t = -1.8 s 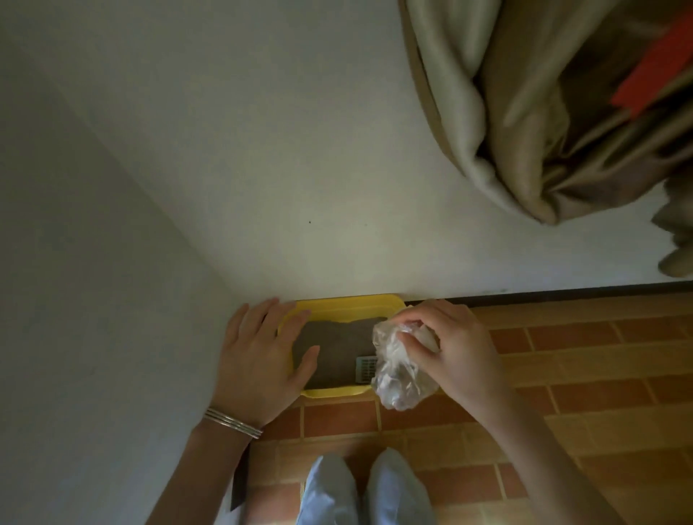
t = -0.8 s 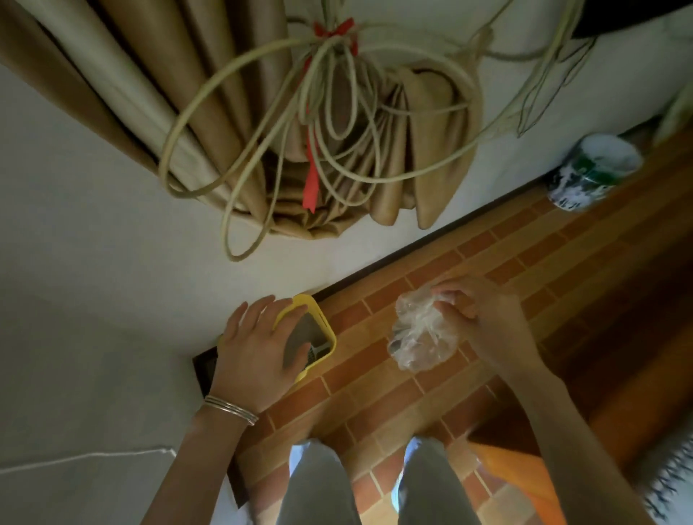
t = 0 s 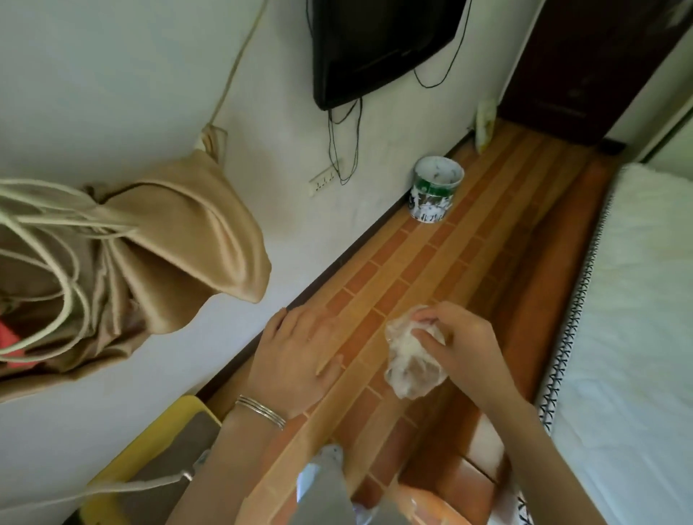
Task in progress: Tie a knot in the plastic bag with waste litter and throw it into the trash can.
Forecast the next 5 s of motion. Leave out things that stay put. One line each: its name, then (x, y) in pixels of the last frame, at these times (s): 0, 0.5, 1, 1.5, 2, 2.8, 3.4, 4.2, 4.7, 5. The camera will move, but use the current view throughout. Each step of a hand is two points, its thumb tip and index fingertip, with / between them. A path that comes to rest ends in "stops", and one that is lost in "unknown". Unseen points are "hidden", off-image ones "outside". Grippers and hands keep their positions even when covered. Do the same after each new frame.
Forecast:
small clear plastic bag of waste litter: (415, 355) (445, 268) (467, 219) (524, 150) (540, 147) (529, 99) (494, 88) (474, 126) stops
left hand: (339, 356)/(339, 323) (385, 235)/(386, 223) (421, 184)/(422, 177) (490, 135)/(487, 131) (510, 118)/(505, 116) (500, 90)/(498, 84) (491, 74)/(481, 76) (472, 99)/(462, 105) (498, 57)/(488, 60) (513, 51)/(504, 52)
right hand: (417, 329)/(413, 320) (453, 233)/(451, 223) (479, 182)/(480, 173) (532, 127)/(532, 122) (550, 111)/(550, 106) (536, 72)/(535, 69) (499, 71)/(498, 70) (481, 91)/(477, 88) (512, 52)/(510, 50) (526, 49)/(525, 43)

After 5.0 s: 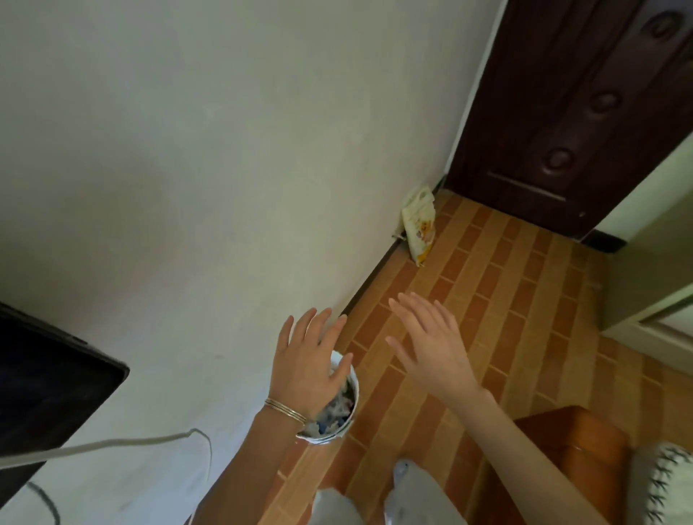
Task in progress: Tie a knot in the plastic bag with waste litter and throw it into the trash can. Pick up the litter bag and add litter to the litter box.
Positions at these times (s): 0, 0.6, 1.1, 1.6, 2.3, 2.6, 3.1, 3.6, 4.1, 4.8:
left hand: (349, 351)/(338, 323) (472, 273)/(455, 257) (522, 225)/(506, 212) (528, 161)/(517, 153) (548, 133)/(530, 133) (552, 129)/(531, 132) (513, 128)/(496, 133) (477, 140)/(463, 142) (443, 179)/(429, 176) (416, 203)/(403, 204)
right hand: (389, 335)/(393, 301) (514, 270)/(509, 248) (575, 223)/(573, 200) (571, 159)/(569, 141) (580, 122)/(571, 108) (581, 117)/(569, 104) (537, 108)/(524, 97) (491, 116)/(478, 110) (453, 156)/(443, 152) (425, 189)/(420, 186)

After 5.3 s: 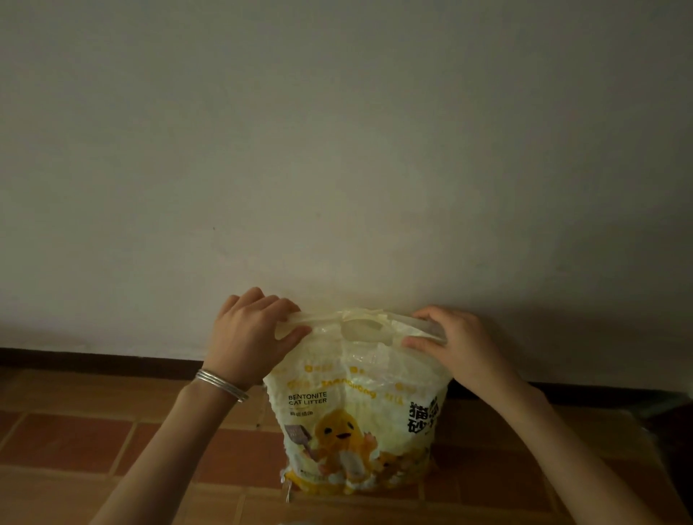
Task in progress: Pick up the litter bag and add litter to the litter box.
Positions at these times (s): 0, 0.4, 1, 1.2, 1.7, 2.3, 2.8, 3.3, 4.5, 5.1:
white and yellow cat litter bag: (355, 403) (349, 414) (315, 33) hidden hidden hidden hidden hidden hidden hidden
left hand: (307, 327)/(292, 320) (299, 347)/(285, 349) unknown
right hand: (400, 340)/(409, 315) (389, 350)/(408, 345) unknown

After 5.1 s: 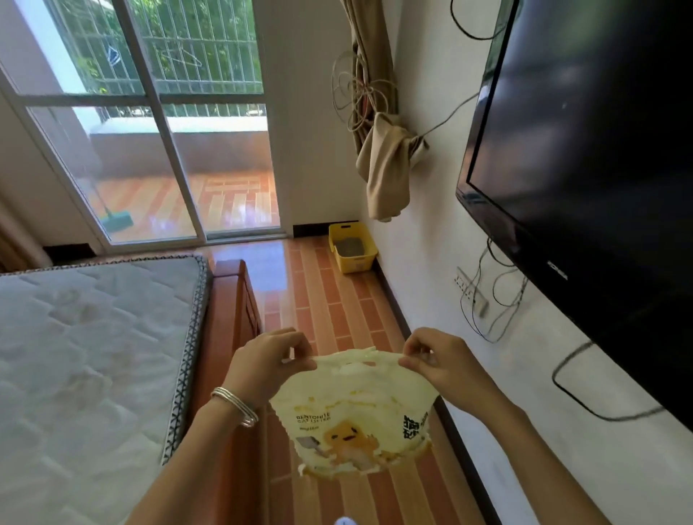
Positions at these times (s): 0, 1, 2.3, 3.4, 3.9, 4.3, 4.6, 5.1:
white and yellow cat litter bag: (355, 412) (290, 228) (294, 168) (293, 149) (301, 146) (301, 149) (304, 170) (314, 218)
left hand: (318, 365)/(307, 364) (275, 198)/(270, 198) (281, 153)/(279, 151) (289, 134)/(286, 132) (298, 133)/(296, 132) (300, 139)/(298, 133) (305, 160)/(306, 154) (316, 207)/(316, 206)
right hand: (397, 360)/(408, 359) (314, 199)/(317, 198) (307, 153)/(309, 152) (307, 137)/(308, 136) (312, 138)/(311, 136) (310, 143)/(309, 142) (312, 167)/(311, 166) (322, 216)/(321, 215)

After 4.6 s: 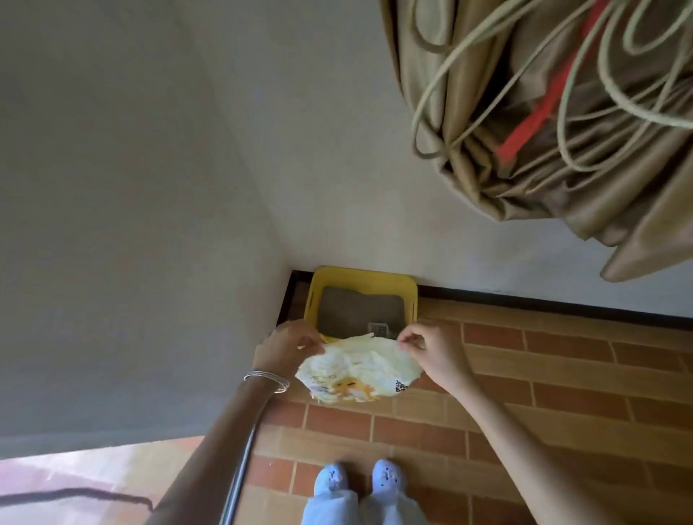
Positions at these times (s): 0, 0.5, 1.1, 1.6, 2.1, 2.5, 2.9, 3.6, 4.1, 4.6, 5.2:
white and yellow cat litter bag: (357, 370) (355, 368) (359, 352) (358, 343) (360, 330) (359, 330) (353, 344) (349, 357) (349, 362) (352, 366) (353, 368)
left hand: (325, 351)/(333, 343) (337, 353)/(334, 352) (342, 342)/(326, 322) (352, 371)/(336, 351) (352, 387)/(337, 361) (351, 382)/(338, 357) (344, 386)/(333, 363) (330, 371)/(329, 358) (327, 364)/(327, 357) (327, 365)/(330, 366) (329, 367)/(333, 366)
right hand: (396, 344)/(397, 346) (380, 352)/(381, 354) (385, 344)/(409, 326) (376, 367)/(389, 348) (370, 383)/(384, 353) (376, 374)/(384, 352) (374, 373)/(380, 357) (369, 362)/(370, 357) (367, 361)/(370, 362) (372, 360)/(373, 361) (373, 364)/(371, 365)

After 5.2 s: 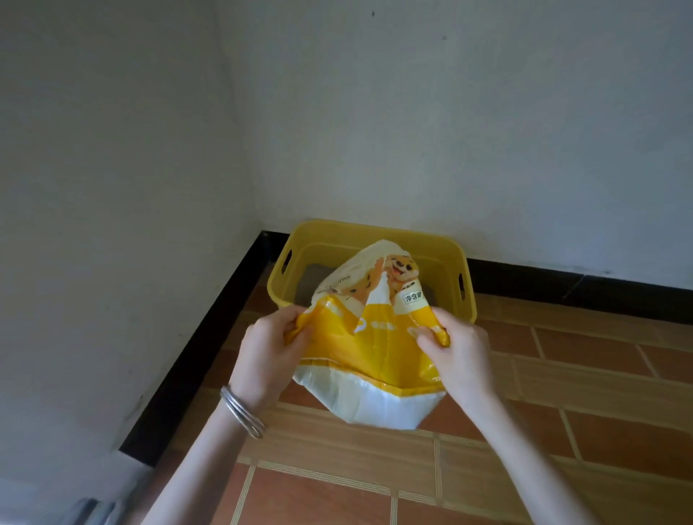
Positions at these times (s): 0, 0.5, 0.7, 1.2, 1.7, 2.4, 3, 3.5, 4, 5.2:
white and yellow cat litter bag: (370, 325) (356, 356) (359, 361) (356, 362) (359, 345) (363, 330) (360, 338) (360, 372) (353, 375) (339, 335)
left hand: (311, 324)/(319, 321) (307, 433)/(306, 396) (318, 438)/(310, 394) (331, 343)/(322, 316) (342, 289)/(331, 269) (330, 279)/(331, 257) (322, 277)/(317, 249) (317, 293)/(305, 260) (286, 280)/(279, 279) (288, 269)/(285, 259)
right hand: (415, 326)/(412, 326) (399, 422)/(406, 411) (396, 434)/(405, 413) (398, 340)/(408, 313) (386, 283)/(395, 257) (397, 279)/(397, 254) (411, 293)/(411, 257) (424, 305)/(429, 257) (429, 296)/(434, 271) (387, 261)/(402, 279)

